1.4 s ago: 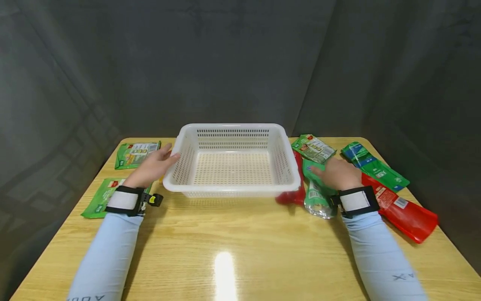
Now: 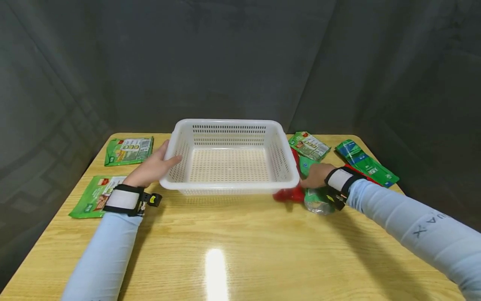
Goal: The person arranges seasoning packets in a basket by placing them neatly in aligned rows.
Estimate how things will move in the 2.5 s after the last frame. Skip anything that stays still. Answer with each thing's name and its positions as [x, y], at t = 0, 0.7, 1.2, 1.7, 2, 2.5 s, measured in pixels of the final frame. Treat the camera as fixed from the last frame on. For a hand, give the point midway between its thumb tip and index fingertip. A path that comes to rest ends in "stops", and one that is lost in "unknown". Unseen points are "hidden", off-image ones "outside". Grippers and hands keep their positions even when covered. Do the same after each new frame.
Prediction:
green stand-up seasoning pouch: [315, 191] [325, 182] [332, 176] [332, 157] [334, 142] hidden

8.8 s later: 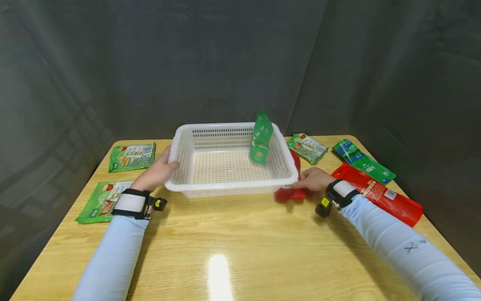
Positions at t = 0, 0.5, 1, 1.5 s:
Heinz ketchup spout pouch: [298, 176] [307, 171] [318, 161] hidden
right hand: [301, 187] [320, 168] [336, 150] unknown

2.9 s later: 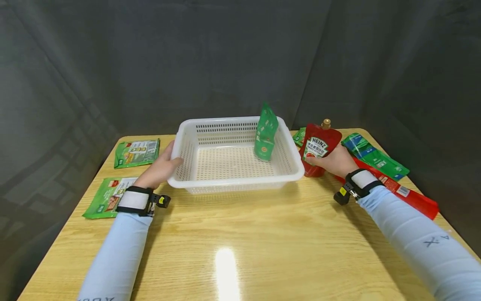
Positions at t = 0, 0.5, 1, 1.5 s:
Heinz ketchup spout pouch: [318, 150] [321, 148] [345, 120] hidden
right hand: [317, 149] [322, 151] [342, 123] unknown

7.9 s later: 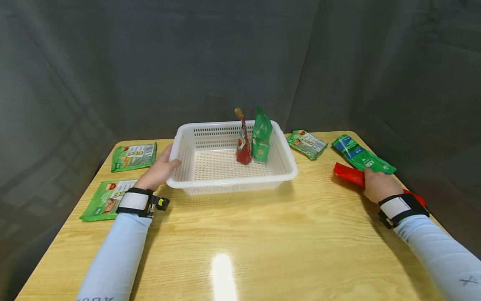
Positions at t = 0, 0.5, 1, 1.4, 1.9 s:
large red seasoning bag: [365, 181] [364, 173] [367, 156] [359, 123] hidden
right hand: [374, 182] [375, 179] [373, 154] [356, 128] unknown

